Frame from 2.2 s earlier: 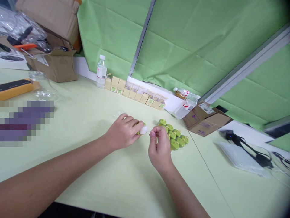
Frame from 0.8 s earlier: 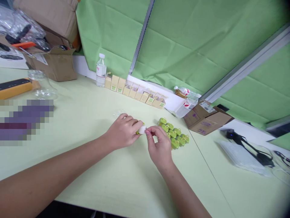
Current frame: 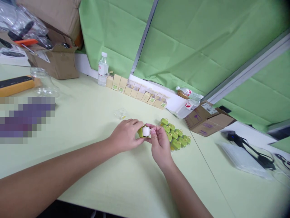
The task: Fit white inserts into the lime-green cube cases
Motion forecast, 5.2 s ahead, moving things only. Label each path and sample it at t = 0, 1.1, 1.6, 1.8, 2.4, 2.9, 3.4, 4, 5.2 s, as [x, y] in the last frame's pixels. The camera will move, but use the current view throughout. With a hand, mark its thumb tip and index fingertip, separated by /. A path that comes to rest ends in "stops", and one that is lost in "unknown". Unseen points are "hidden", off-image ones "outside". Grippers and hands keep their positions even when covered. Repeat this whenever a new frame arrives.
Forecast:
left hand: [144, 136]/[142, 130] [133, 134]/[133, 139] [135, 127]/[133, 130] [141, 123]/[140, 127] [147, 131]/[147, 133] [148, 129]/[147, 129] [153, 130]/[152, 128] [152, 129]/[153, 128] [155, 131]/[152, 129]

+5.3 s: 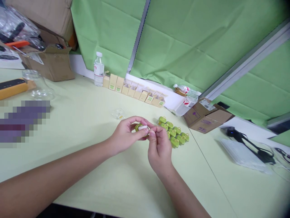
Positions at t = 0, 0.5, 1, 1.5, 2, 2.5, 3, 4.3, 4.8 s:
lime-green case with white insert: [141, 128] [147, 131] [146, 131] [146, 131] [147, 131] [146, 131] stops
left hand: [150, 130]/[148, 127] [151, 140]/[155, 133] [150, 139]/[153, 132] stops
right hand: [152, 133]/[149, 132] [161, 140]/[156, 140] [160, 142]/[155, 142] [160, 139]/[156, 139] stops

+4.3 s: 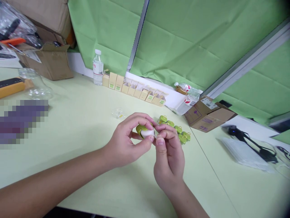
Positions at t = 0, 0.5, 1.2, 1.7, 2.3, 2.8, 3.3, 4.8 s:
left hand: [152, 139]/[153, 131] [150, 140]/[153, 131] [150, 139]/[151, 132] [150, 138]/[150, 132] [149, 138]/[150, 131] [149, 142]/[152, 129] [148, 142]/[152, 129] [147, 135]/[148, 131]
right hand: [160, 139]/[156, 140] [160, 138]/[156, 138] [159, 140]/[155, 141] [158, 140]/[154, 141] [159, 139]/[155, 139] [158, 135]/[154, 135] [156, 134]/[159, 128] [153, 135]/[157, 129]

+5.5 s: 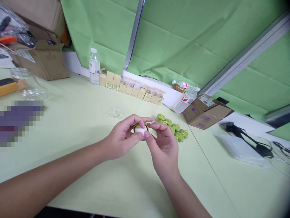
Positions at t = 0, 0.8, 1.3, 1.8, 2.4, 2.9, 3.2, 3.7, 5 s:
left hand: [144, 133]/[145, 131] [142, 137]/[146, 130] [143, 137]/[147, 130] [144, 133]/[147, 130] [144, 133]/[145, 130] [142, 132]/[145, 128] [143, 133]/[145, 130] [143, 134]/[145, 131] [143, 136]/[147, 120]
right hand: [147, 132]/[153, 128] [149, 133]/[151, 129] [146, 132]/[150, 128] [146, 133]/[150, 129] [151, 131]/[148, 129] [148, 133]/[148, 128] [147, 133]/[149, 128] [148, 132]/[149, 128] [151, 124]/[143, 126]

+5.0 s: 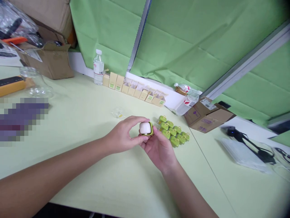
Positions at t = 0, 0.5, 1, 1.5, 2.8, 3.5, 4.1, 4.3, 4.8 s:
lime-green case with white insert: [146, 128] [139, 133] [148, 127] [139, 134] [141, 130] [144, 130] [137, 140] [141, 131] [138, 137]
clear plastic cover: [117, 113] [117, 113] [128, 122] [124, 115] [125, 118] [131, 126] [127, 120] stops
left hand: [146, 137]/[150, 121] [127, 112]/[125, 106] [132, 129]/[133, 115] [129, 121]/[128, 113] [131, 123]/[129, 116] [133, 132]/[136, 123] [131, 126]/[131, 117] stops
right hand: [154, 126]/[146, 127] [139, 132]/[141, 130] [152, 126]/[151, 127] [139, 134]/[140, 130] [140, 132]/[140, 130] [147, 129]/[145, 129] [137, 141]/[138, 136] [140, 134]/[140, 131] [137, 139]/[138, 137]

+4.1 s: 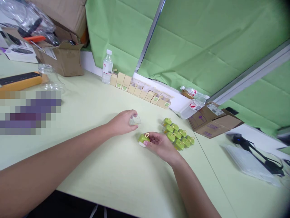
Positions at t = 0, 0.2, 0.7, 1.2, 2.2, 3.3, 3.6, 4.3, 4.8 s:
lime-green case with white insert: [144, 140] [147, 132] [145, 137] [153, 130] [159, 129] [158, 129] [159, 129] [151, 131] [140, 117]
clear plastic cover: [135, 121] [135, 122] [135, 121] [136, 126] [145, 130] [145, 131] [145, 132] [145, 134] [138, 122]
left hand: [137, 126]/[137, 117] [138, 126]/[137, 118] [137, 127]/[137, 118] [139, 132]/[142, 123] [146, 136]/[156, 132] [146, 137]/[155, 132] [147, 137]/[155, 129] [149, 136]/[156, 128] [144, 120]/[144, 114]
right hand: [144, 141]/[144, 137] [146, 135]/[146, 132] [144, 140]/[143, 137] [157, 128]/[153, 130] [164, 128]/[159, 126] [164, 129]/[159, 127] [164, 129]/[158, 127] [153, 133]/[151, 129] [161, 127]/[153, 127]

